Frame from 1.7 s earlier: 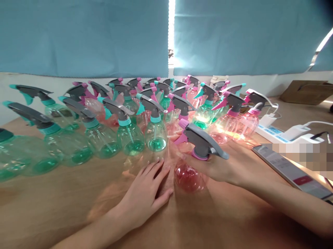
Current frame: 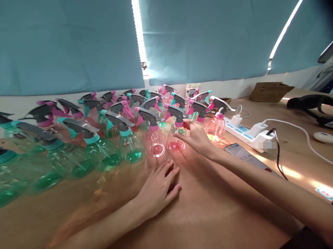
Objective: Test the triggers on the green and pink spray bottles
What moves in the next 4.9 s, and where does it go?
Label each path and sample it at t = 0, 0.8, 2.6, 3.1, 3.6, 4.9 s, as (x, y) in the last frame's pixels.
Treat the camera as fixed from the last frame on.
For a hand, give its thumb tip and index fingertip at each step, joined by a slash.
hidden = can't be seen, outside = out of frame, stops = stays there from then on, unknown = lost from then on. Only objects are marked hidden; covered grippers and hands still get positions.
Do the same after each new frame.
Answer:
pink spray bottle with grey head: (200, 121) (200, 121) (156, 203) hidden hidden (153, 184)
left hand: (178, 185)/(180, 172) (192, 172)/(195, 161) (162, 240)/(158, 188) (148, 218)/(149, 184) (146, 214)/(149, 190) (147, 211)/(150, 185)
right hand: (173, 133)/(178, 124) (197, 126)/(204, 119) (149, 186)/(144, 192) unknown

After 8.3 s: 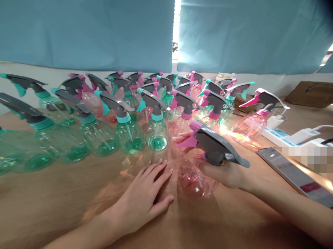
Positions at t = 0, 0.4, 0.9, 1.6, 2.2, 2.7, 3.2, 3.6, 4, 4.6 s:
right hand: (196, 161)/(180, 157) (194, 161)/(188, 159) (199, 165)/(215, 164) (201, 163)/(219, 166) (199, 160)/(215, 163) (196, 160)/(210, 163) (198, 159)/(207, 161) (201, 164)/(206, 163) (199, 164)/(213, 164) (202, 164)/(222, 164)

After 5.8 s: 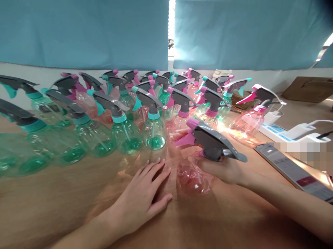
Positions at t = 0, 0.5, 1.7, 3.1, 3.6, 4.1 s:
pink spray bottle with grey head: (201, 163) (201, 163) (202, 163) (203, 166) (229, 162) (244, 130)
left hand: (168, 195)/(171, 171) (168, 196)/(172, 171) (168, 195)/(172, 171) (168, 193)/(170, 171) (182, 193)/(184, 174) (229, 202)/(232, 183)

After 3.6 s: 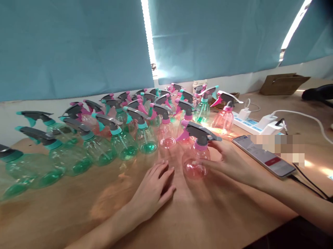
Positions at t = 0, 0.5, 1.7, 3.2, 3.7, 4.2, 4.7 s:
pink spray bottle with grey head: (198, 153) (216, 127) (207, 120) stops
pink spray bottle with grey head: (226, 115) (226, 115) (223, 112) (151, 170) (145, 174) (147, 168) (144, 167)
left hand: (173, 186)/(174, 171) (211, 188)/(213, 173) (212, 177)/(217, 163) (160, 187)/(151, 161) (148, 204)/(143, 167) (146, 197)/(144, 171) (146, 194)/(145, 173)
right hand: (196, 160)/(196, 144) (213, 130)/(217, 120) (229, 110)/(234, 108) (136, 178)/(147, 166) (117, 170)/(117, 163) (136, 160)/(132, 163) (127, 160)/(126, 158)

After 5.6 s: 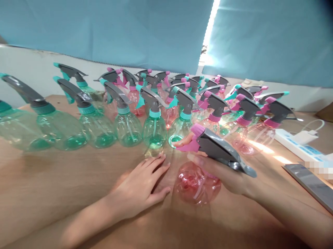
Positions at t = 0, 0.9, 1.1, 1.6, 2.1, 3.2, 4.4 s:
pink spray bottle with grey head: (204, 170) (225, 169) (225, 168) (223, 169) (226, 170) stops
left hand: (170, 190)/(169, 166) (184, 187)/(187, 168) stops
right hand: (188, 158)/(188, 153) (208, 158)/(194, 138) (209, 157)/(193, 139) (209, 157)/(214, 165) (217, 162)/(215, 160) (210, 157)/(199, 147) (209, 157)/(202, 147)

